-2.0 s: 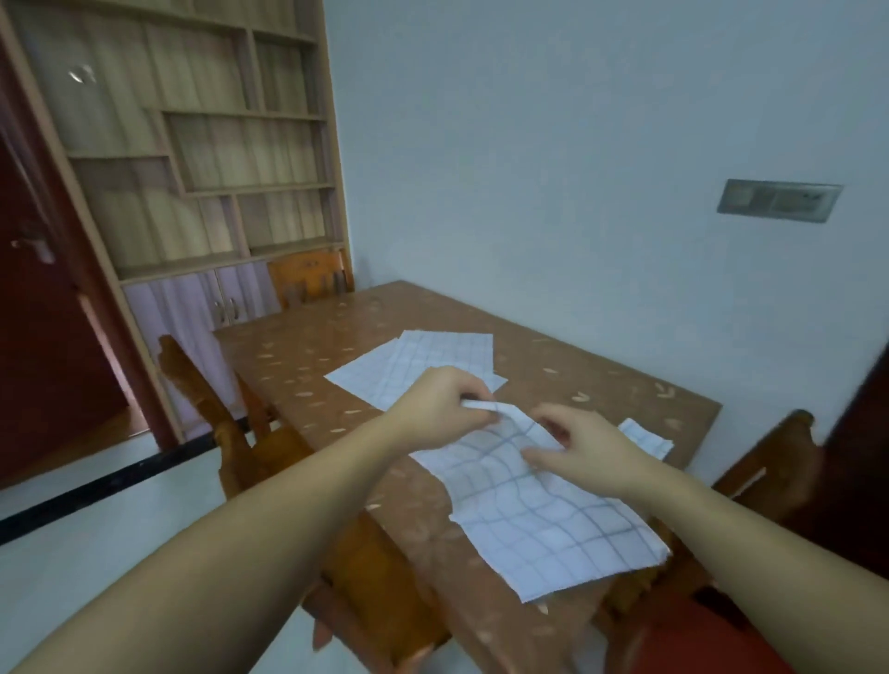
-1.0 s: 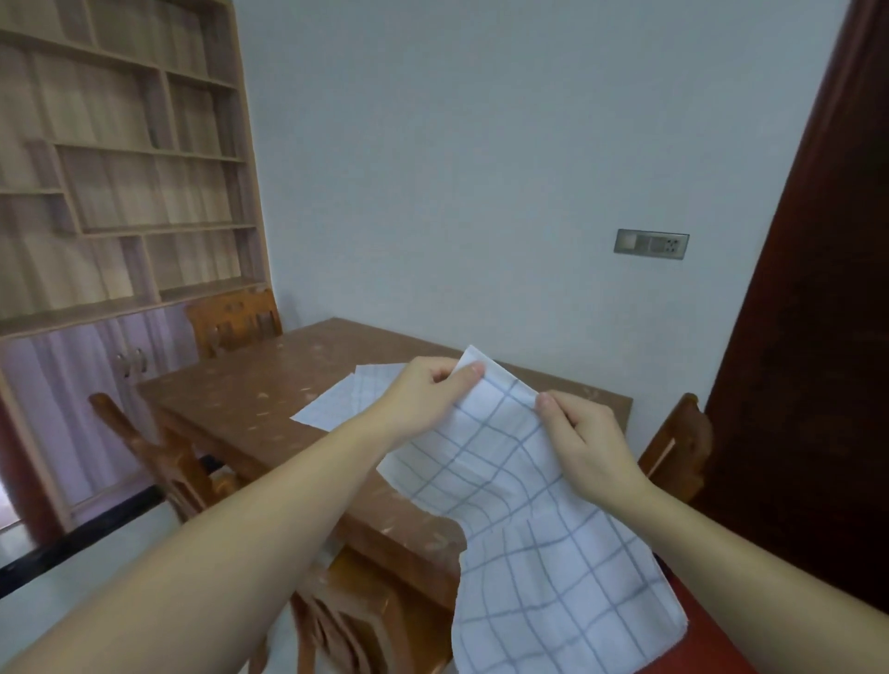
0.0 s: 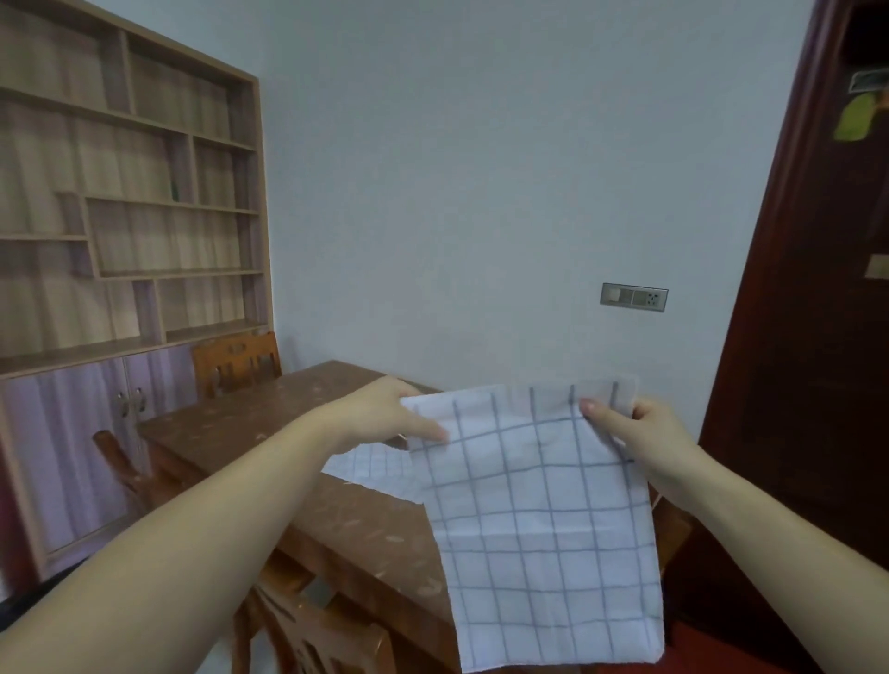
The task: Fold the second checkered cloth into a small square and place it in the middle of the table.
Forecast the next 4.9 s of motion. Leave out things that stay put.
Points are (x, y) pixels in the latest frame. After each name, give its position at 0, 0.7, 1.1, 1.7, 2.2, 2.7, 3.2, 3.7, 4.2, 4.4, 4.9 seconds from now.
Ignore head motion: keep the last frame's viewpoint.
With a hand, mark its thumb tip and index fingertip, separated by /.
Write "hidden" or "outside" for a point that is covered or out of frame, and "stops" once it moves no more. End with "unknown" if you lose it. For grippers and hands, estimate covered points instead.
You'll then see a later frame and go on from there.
white checkered cloth: (539, 525) (542, 517) (513, 528) (525, 548) (524, 525) (540, 502) (541, 488) (556, 512) (548, 540) (575, 519) (516, 503)
left hand: (450, 432)/(445, 430) (480, 423)/(483, 432) (475, 430)/(481, 437) (468, 492)/(474, 488) (457, 446)/(459, 458) (469, 434)/(443, 404) (471, 430)/(475, 425) (492, 459)/(479, 463) (542, 427)/(502, 457) (501, 440)/(457, 474) (504, 398)/(484, 436)
right hand: (581, 400)/(581, 420) (618, 391)/(603, 409) (593, 518)/(580, 507) (592, 459)/(577, 463) (592, 461)/(598, 432) (615, 441)/(637, 400) (634, 444)/(624, 436) (599, 420)/(595, 429) (579, 387)/(587, 418) (604, 374)/(618, 412) (593, 407)/(604, 443)

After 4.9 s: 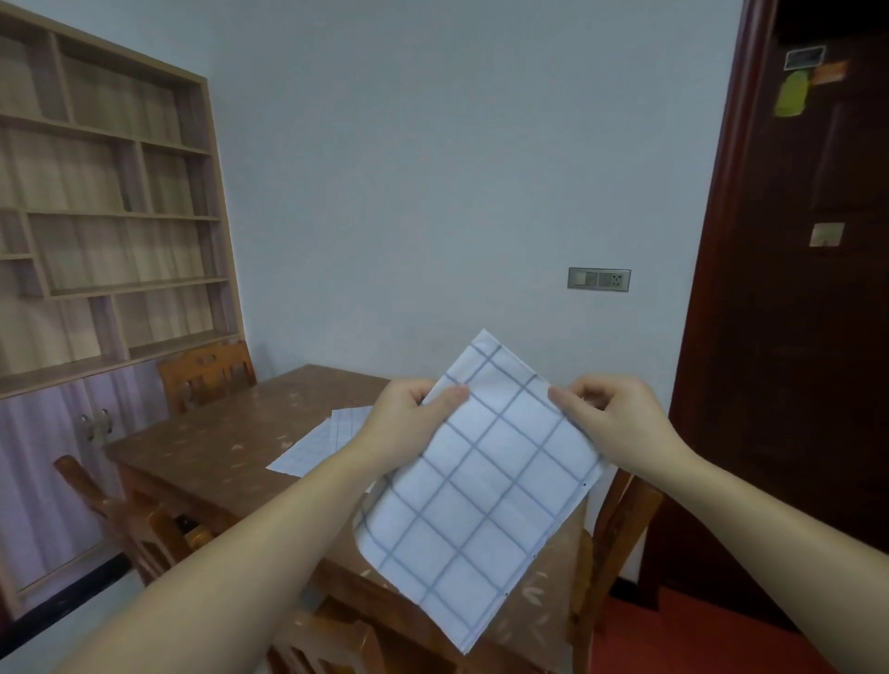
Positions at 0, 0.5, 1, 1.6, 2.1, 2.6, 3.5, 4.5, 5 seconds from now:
white checkered cloth: (479, 486) (528, 487) (550, 492) (539, 496) (539, 510) (522, 528) (520, 537) (529, 553) (537, 551)
left hand: (463, 385)/(446, 424) (465, 393)/(468, 384) (526, 399)/(517, 420) (528, 416)/(510, 440) (539, 410)/(515, 444) (538, 422)/(500, 447) (532, 428)/(497, 447) (529, 429)/(513, 462) (546, 428)/(527, 461)
right hand: (548, 387)/(560, 421) (565, 390)/(557, 396) (554, 382)/(569, 356) (564, 385)/(562, 388) (561, 405)/(569, 406) (569, 408)/(568, 419) (560, 421)/(550, 420) (558, 418)/(549, 420) (550, 426)/(538, 409)

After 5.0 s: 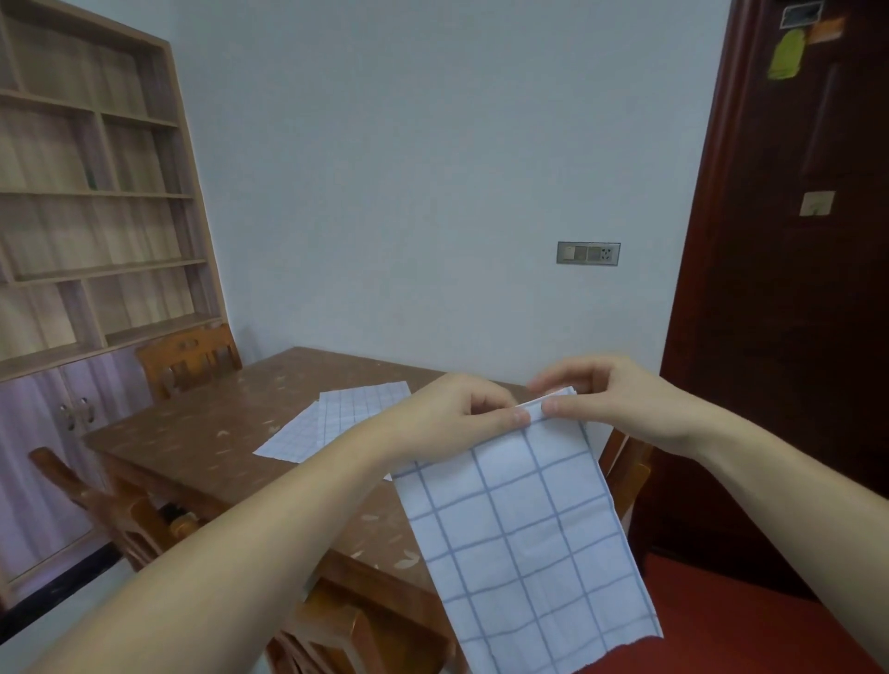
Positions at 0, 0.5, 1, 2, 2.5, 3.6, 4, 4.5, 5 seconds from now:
white checkered cloth: (525, 539) (535, 478) (549, 443) (551, 434) (520, 455) (544, 428) (550, 405) (551, 392) (539, 426)
left hand: (533, 410)/(513, 446) (501, 411)/(484, 424) (482, 375)/(487, 381) (471, 407)/(490, 400) (471, 374)/(482, 403) (469, 331)/(498, 357) (535, 374)/(541, 379) (502, 386)/(525, 376) (498, 370)/(509, 397)
right hand: (538, 408)/(525, 391) (561, 384)/(552, 383) (600, 324)/(587, 331) (598, 413)/(584, 414) (602, 425)/(570, 430) (568, 360)/(574, 407) (565, 379)/(559, 391) (584, 390)/(562, 380) (603, 394)/(568, 410)

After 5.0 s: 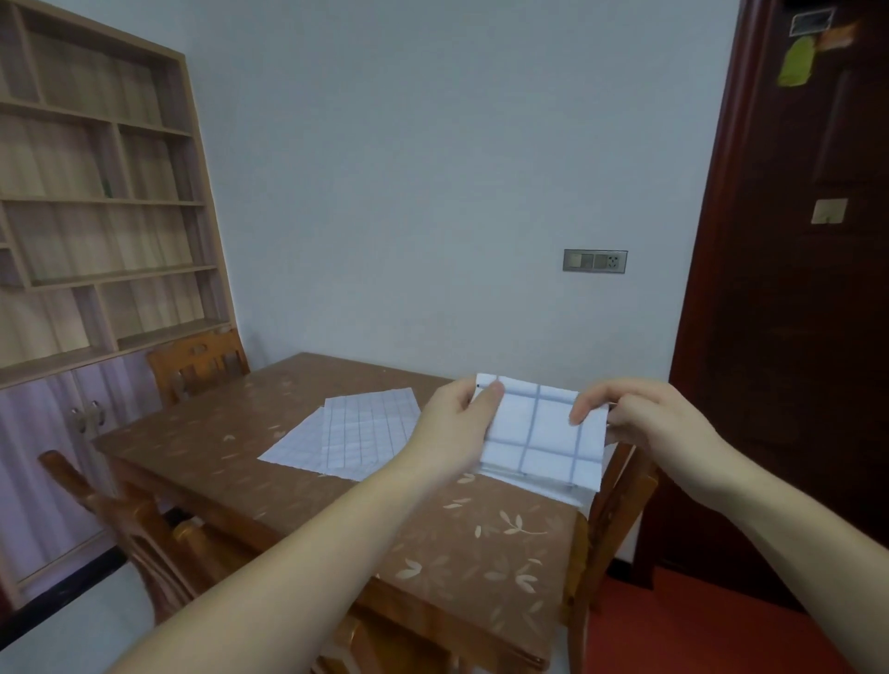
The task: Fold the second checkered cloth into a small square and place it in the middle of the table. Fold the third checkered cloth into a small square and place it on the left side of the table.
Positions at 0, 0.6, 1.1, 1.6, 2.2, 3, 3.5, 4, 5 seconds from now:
white checkered cloth: (539, 438) (535, 444) (513, 414) (498, 475) (426, 514) (412, 523) (401, 544) stops
left hand: (498, 380)/(509, 408) (499, 370)/(490, 410) (454, 351)/(457, 390) (489, 423)/(475, 457) (405, 438)/(403, 471) (377, 507)/(381, 517) (363, 545)/(365, 542) (324, 492)/(329, 497) (260, 409)/(272, 404)
right hand: (604, 407)/(568, 422) (541, 391)/(556, 422) (519, 420)/(505, 434) (510, 456)/(509, 475) (420, 470)/(412, 485) (419, 527)/(417, 528) (406, 557)/(411, 547) (386, 537)/(391, 540) (290, 425)/(307, 422)

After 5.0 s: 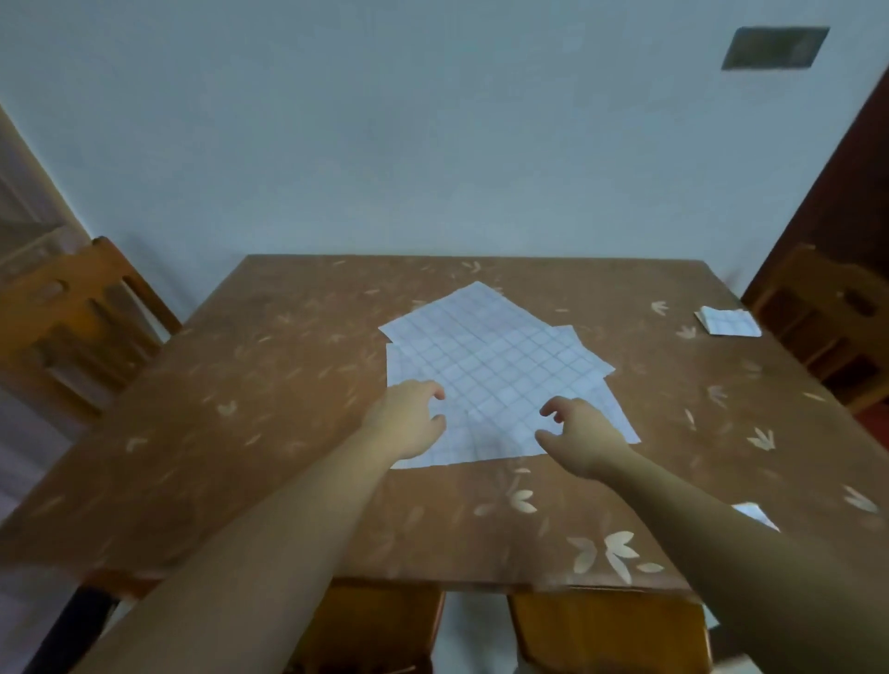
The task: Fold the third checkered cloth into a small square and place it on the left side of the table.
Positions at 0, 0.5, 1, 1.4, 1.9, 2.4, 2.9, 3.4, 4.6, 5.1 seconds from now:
white checkered cloth: (493, 357) (493, 357) (493, 357) (499, 359) (499, 367) (480, 417) (436, 531) (461, 553) outside outside
left hand: (442, 410)/(443, 389) (472, 387)/(463, 369) (480, 393)/(469, 377) (476, 389)/(472, 392) (480, 385)/(478, 388) (462, 424)/(459, 420) (383, 483)/(400, 481) unknown
right hand: (538, 426)/(544, 408) (507, 393)/(522, 375) (504, 398)/(517, 381) (514, 397)/(515, 401) (507, 396)/(514, 380) (478, 423)/(480, 423) (468, 458)/(466, 465) (539, 463)/(555, 503) outside unknown

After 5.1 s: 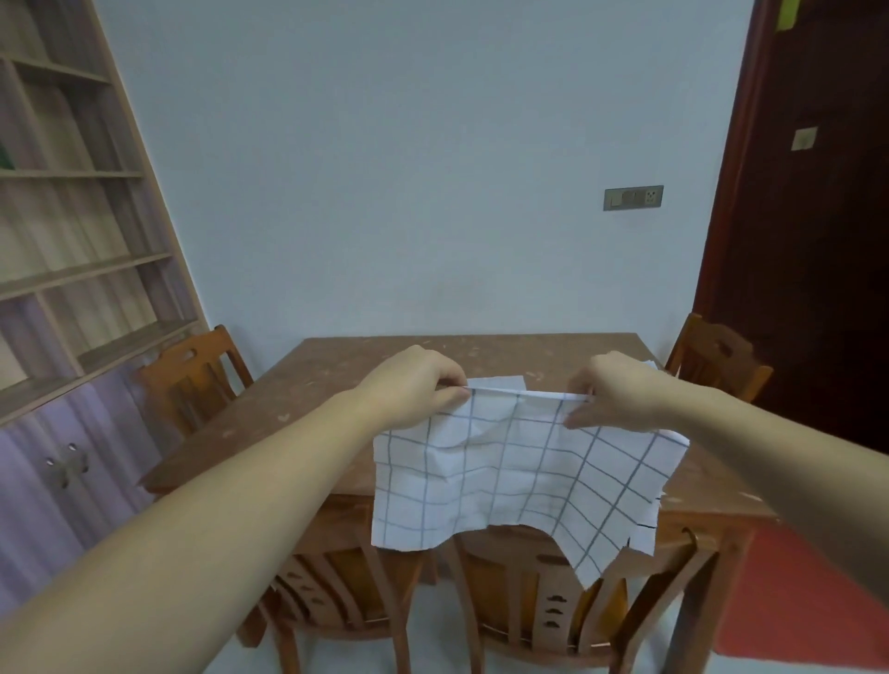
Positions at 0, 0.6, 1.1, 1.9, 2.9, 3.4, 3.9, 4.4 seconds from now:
white checkered cloth: (517, 468) (525, 486) (518, 486) (513, 475) (544, 463) (531, 499) (520, 455) (566, 449)
left hand: (467, 386)/(462, 399) (488, 406)/(470, 392) (432, 345)/(421, 344) (446, 393)/(432, 405) (477, 388)/(463, 372) (510, 374)/(513, 387) (482, 336)/(482, 357) (502, 407)/(503, 403)
right hand: (563, 420)/(599, 410) (558, 426)/(573, 424) (536, 414)/(561, 419) (581, 398)/(587, 374) (533, 370)/(535, 382) (538, 384)/(546, 403) (543, 374)/(544, 383) (583, 334)/(575, 341)

